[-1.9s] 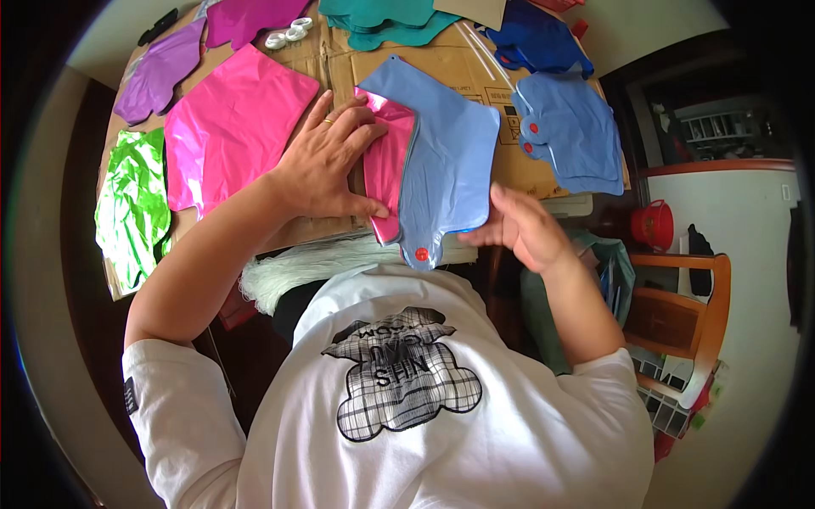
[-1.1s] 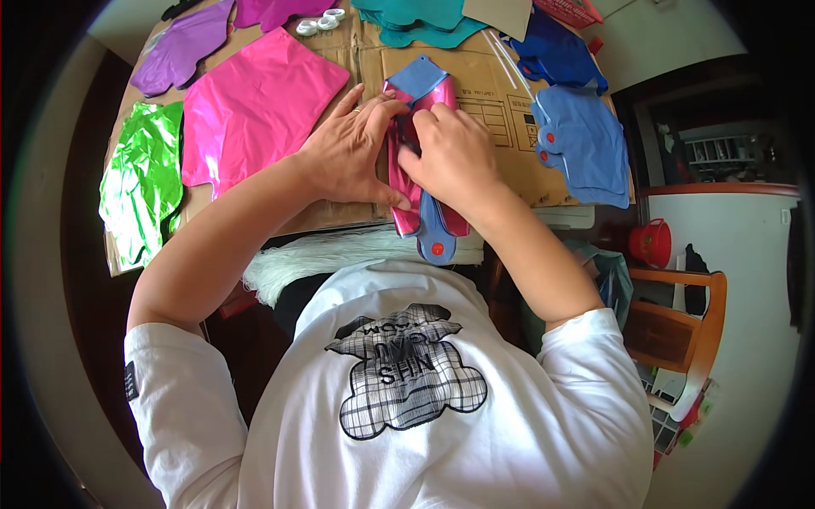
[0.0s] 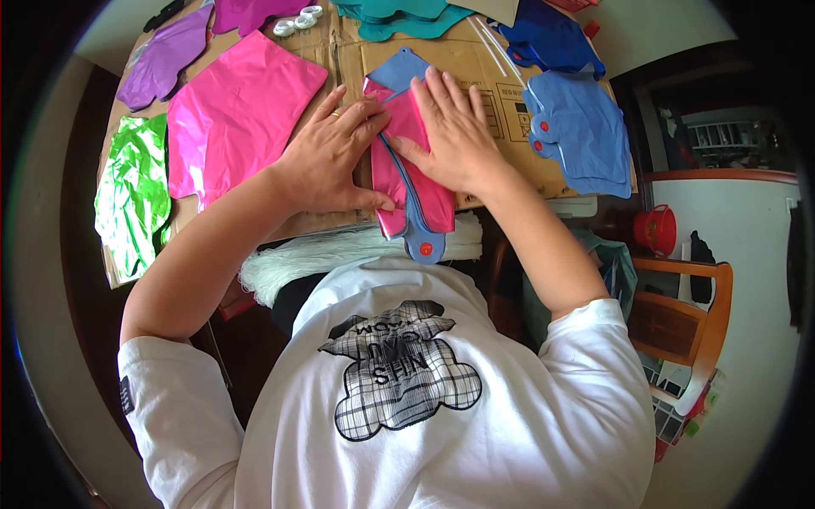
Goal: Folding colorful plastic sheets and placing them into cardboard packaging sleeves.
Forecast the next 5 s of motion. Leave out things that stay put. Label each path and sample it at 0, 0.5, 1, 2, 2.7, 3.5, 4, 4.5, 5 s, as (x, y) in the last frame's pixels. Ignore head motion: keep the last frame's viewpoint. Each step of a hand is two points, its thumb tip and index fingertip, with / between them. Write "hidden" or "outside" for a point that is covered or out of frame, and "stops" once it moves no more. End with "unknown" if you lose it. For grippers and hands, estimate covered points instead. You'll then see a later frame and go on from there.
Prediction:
pink and blue foil balloon bundle: (407, 155) (411, 153) (411, 154) (426, 162) (435, 165) (438, 233) (432, 197) (416, 168) (419, 174)
right hand: (394, 141)/(421, 79) (434, 227)/(456, 158) (419, 121)/(430, 133) (452, 152)/(434, 146) (463, 162)/(448, 167) (496, 177)/(485, 191) (491, 166)/(457, 144) (447, 155)/(440, 139) (438, 160)/(431, 130)

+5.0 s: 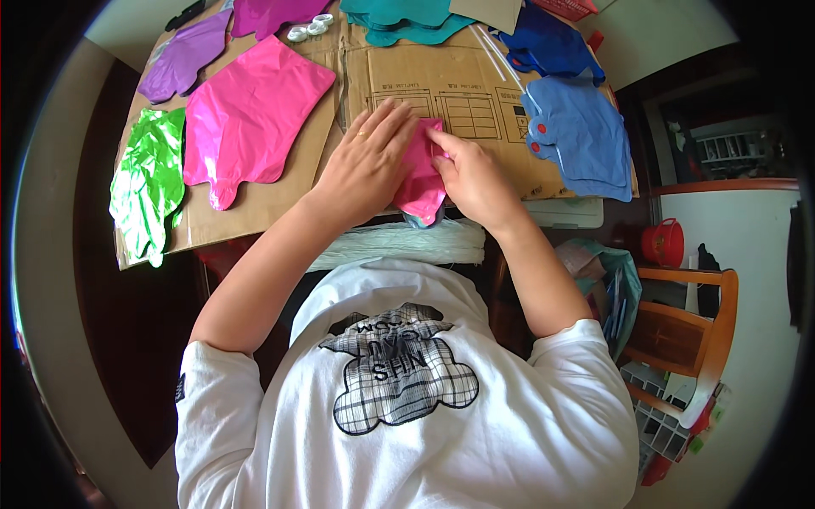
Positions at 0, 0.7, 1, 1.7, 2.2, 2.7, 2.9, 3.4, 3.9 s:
pink and blue foil balloon bundle: (419, 171) (418, 184) (431, 197) (416, 213) (431, 252) (411, 236) (421, 219) (414, 193) (386, 189)
left hand: (410, 164)/(418, 111) (409, 237)/(416, 132) (383, 223)/(410, 186) (389, 191)/(406, 184) (374, 205)/(405, 200) (382, 189)/(389, 186) (384, 175)/(394, 174) (393, 207)/(408, 216) (390, 211)/(408, 211)
right hand: (437, 157)/(431, 130) (446, 221)/(432, 187) (459, 211)/(448, 194) (451, 201)/(444, 216) (489, 217)/(465, 209) (472, 260)/(445, 199) (456, 207)/(454, 185) (432, 210)/(431, 183) (399, 204)/(376, 156)

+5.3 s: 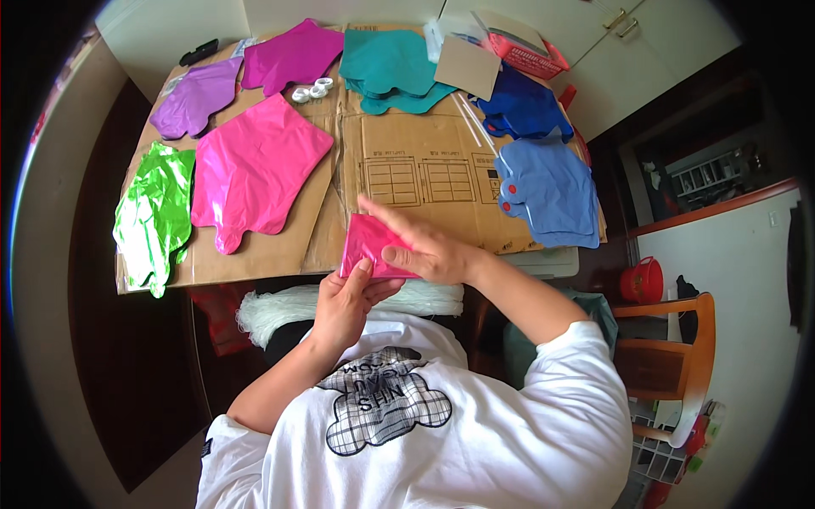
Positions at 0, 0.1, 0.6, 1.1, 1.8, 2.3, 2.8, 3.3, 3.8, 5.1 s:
pink and blue foil balloon bundle: (377, 247) (387, 241) (464, 193) (553, 146) (537, 149) (411, 251) (401, 274) (394, 275) (388, 268) (361, 254)
cardboard card with blue barcode flap: (467, 67) (467, 67) (467, 67) (467, 65) (442, 163) (398, 257) (401, 260) (395, 261) (389, 252) (381, 244)
left hand: (362, 259)/(385, 259) (365, 261)/(387, 256) (438, 216)/(437, 225) (439, 84)/(443, 80) (373, 182)/(391, 171) (373, 310)/(361, 285) (395, 310)/(402, 284) (380, 311)/(392, 287) (378, 294)/(390, 282) (372, 279)/(378, 269)
right hand: (378, 263)/(365, 199) (395, 241)/(400, 177) (479, 207)/(469, 196) (563, 160)/(558, 145) (552, 168)/(543, 151) (427, 262)/(419, 254) (417, 280)/(409, 271) (412, 282)/(404, 266) (400, 285)/(395, 273) (375, 296)/(336, 262)

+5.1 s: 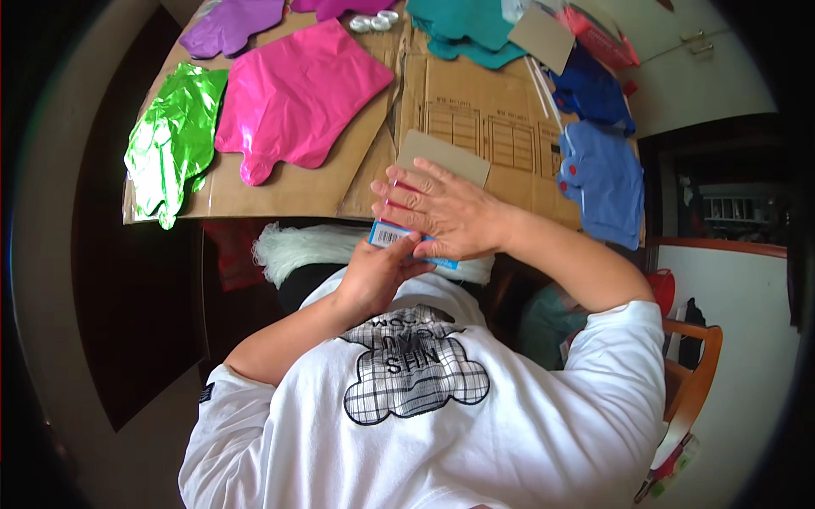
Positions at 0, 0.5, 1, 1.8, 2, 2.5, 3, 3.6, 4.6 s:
pink and blue foil balloon bundle: (405, 204) (427, 212) (430, 219) (420, 247) (417, 238) (416, 228) (414, 222) (409, 224) (403, 231)
cardboard card with blue barcode flap: (430, 197) (432, 197) (438, 201) (425, 219) (421, 216) (418, 213) stops
small white ribbon roll: (379, 23) (379, 23) (433, 60) hidden hidden hidden hidden hidden hidden
left hand: (412, 233)/(419, 224) (414, 233)/(425, 232) (414, 243)/(423, 234) (405, 258)/(416, 254) (406, 257)/(415, 251) (404, 249)/(414, 249) (400, 241)/(408, 242) (391, 240)/(396, 249) (387, 246)/(384, 252)
right hand: (413, 253)/(377, 209) (406, 42)/(403, 36) (444, 62)/(436, 58) (441, 241)/(430, 240) (425, 226)/(413, 223) (421, 227)/(413, 222) (419, 217)/(421, 203) (459, 53)/(475, 62) outside

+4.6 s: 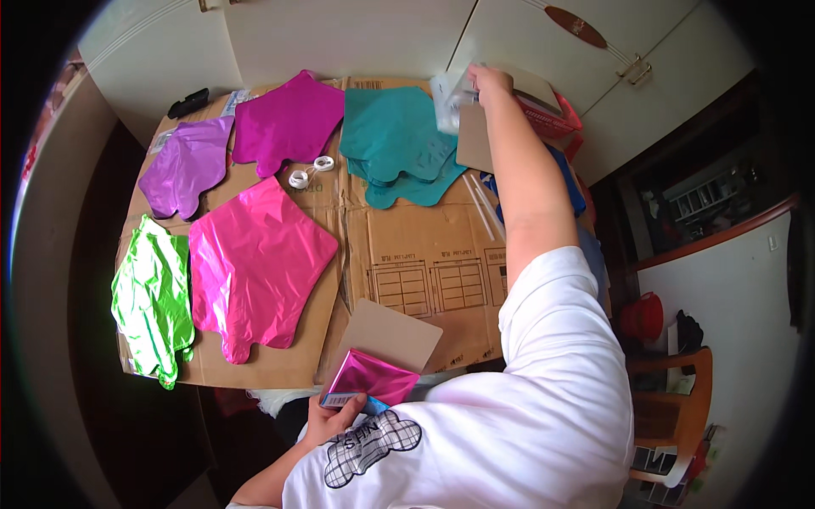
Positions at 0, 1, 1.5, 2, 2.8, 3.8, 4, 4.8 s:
pink and blue foil balloon bundle: (373, 379) (358, 410) (389, 390) (399, 392) (456, 425) (451, 405) (447, 411) (444, 395)
cardboard card with blue barcode flap: (379, 356) (363, 395) (391, 377) (399, 378) (448, 414) (440, 397) (435, 403) (438, 387)
clear plastic sleeve: (458, 92) (422, 304) (406, 320) (406, 320) (406, 320) (409, 319) (413, 322) (421, 322)
left hand: (362, 395)/(361, 399) (345, 426)/(352, 424) (378, 410)/(385, 410) (389, 412)/(392, 412) (399, 400)/(393, 387) (387, 346)/(386, 341) (388, 344)/(387, 340) (386, 356)/(392, 350)
right hand: (465, 66)/(470, 71) (459, 292)/(470, 287) (410, 399)/(398, 405) (416, 404)/(407, 407) (472, 423)/(460, 416) (470, 402)/(458, 399) (464, 408)/(453, 406) (461, 395)/(452, 394)

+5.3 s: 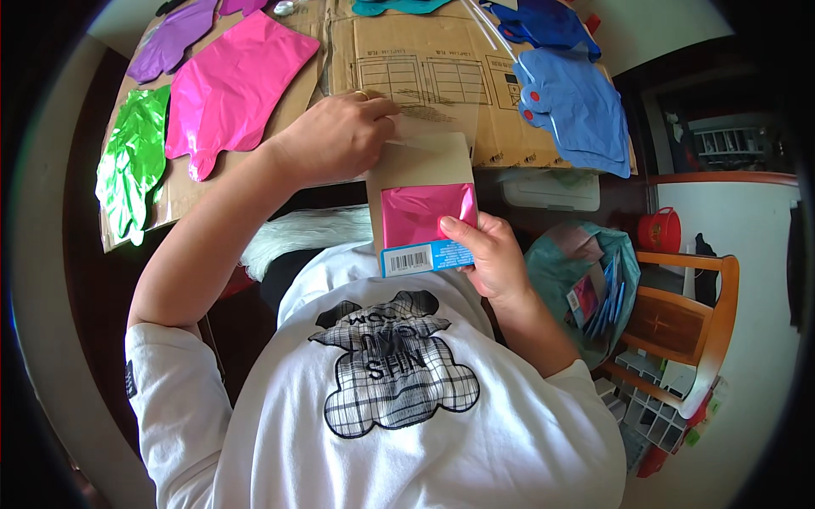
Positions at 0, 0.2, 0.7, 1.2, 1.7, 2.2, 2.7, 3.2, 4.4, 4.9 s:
pink and blue foil balloon bundle: (428, 214) (426, 216) (438, 216) (429, 189) (419, 180) (408, 181) (413, 175) (407, 172) (402, 151) (393, 144)
cardboard card with blue barcode flap: (423, 204) (421, 206) (431, 203) (427, 178) (414, 167) (404, 171) (404, 165) (403, 165) (393, 140) (387, 138)
clear plastic sleeve: (423, 112) (422, 112) (431, 112) (429, 131) (413, 141) (411, 140) (409, 141) (401, 150) (391, 131) (385, 127)
left hand: (372, 140)/(379, 131) (375, 136)/(377, 127) (378, 138)/(382, 127) (383, 152)/(389, 140) (365, 166)/(375, 154) (390, 156)/(383, 150) (389, 159)/(398, 141) (384, 186)/(399, 192) (385, 172)/(406, 167) (388, 194)/(406, 187)
right hand: (448, 220)/(440, 223) (447, 222)/(436, 225) (456, 221)/(448, 221) (446, 196)/(439, 205) (435, 184)/(441, 176) (412, 182)/(414, 180) (417, 180)/(418, 184) (421, 177)/(426, 188) (429, 189)/(408, 167) (416, 188)/(404, 162)

